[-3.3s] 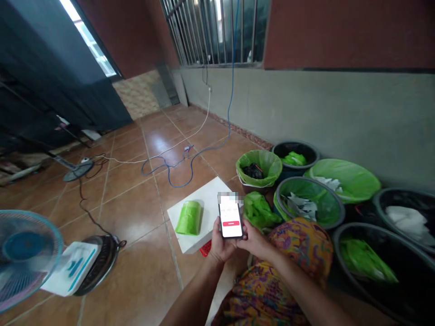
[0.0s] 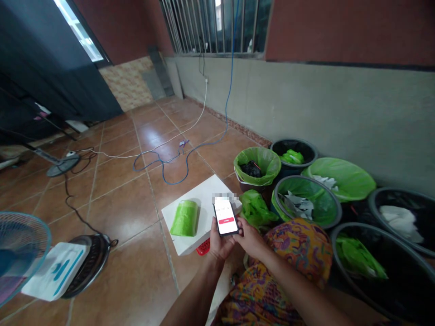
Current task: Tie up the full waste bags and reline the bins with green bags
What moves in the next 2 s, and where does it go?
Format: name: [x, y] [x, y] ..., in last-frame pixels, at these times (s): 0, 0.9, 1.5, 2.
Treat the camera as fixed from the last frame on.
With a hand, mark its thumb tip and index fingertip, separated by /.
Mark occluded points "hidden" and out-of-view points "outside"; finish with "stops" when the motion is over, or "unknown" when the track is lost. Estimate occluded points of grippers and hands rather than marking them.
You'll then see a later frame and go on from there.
left hand: [217, 217]/[233, 216] [217, 218]/[229, 216] [213, 220]/[225, 215] [209, 222]/[222, 215]

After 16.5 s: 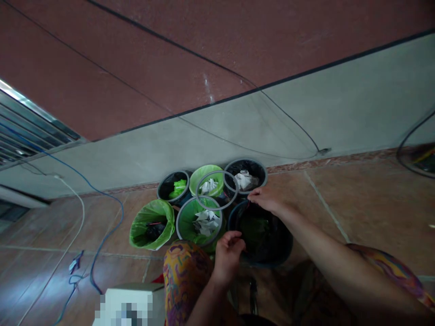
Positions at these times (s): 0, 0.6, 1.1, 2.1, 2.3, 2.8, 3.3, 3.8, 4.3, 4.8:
black drawstring waste bag: [257, 231] [261, 234] [260, 237] [263, 235] [260, 235] [262, 237] [262, 243] [266, 241] stops
left hand: [245, 241]/[242, 236] [246, 207]/[241, 204] unknown
right hand: [247, 197]/[247, 199] [247, 209]/[240, 202] [243, 211]/[245, 215] [256, 202]/[250, 193] unknown

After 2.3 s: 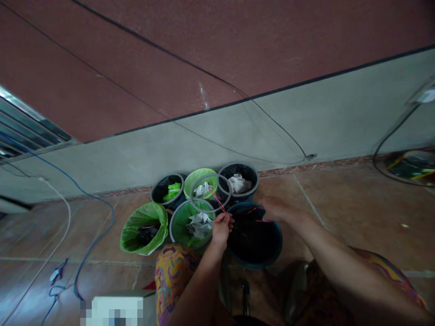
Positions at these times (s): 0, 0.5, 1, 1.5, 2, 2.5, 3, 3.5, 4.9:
left hand: [231, 213]/[232, 217] [235, 213]/[237, 217] [244, 216]/[244, 214] [254, 228]/[255, 234] [241, 218]/[241, 219] [246, 229]/[244, 225] [238, 224]/[242, 221] [236, 223]/[241, 224] [237, 214]/[236, 216]

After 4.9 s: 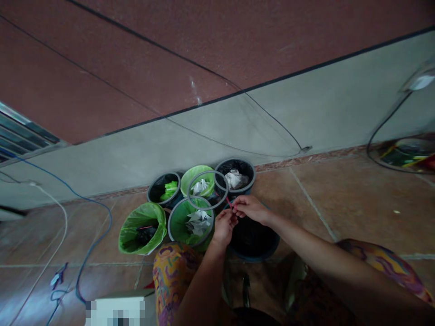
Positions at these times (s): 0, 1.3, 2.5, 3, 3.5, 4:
left hand: [234, 211]/[233, 213] [231, 213]/[235, 219] [229, 211]/[231, 221] [231, 226]/[231, 220] [232, 227]/[234, 227] [230, 239]/[231, 233]
right hand: [234, 208]/[233, 208] [237, 220]/[232, 217] [235, 223]/[232, 227] [236, 222]/[232, 223] [240, 228]/[232, 230] [249, 216]/[242, 213]

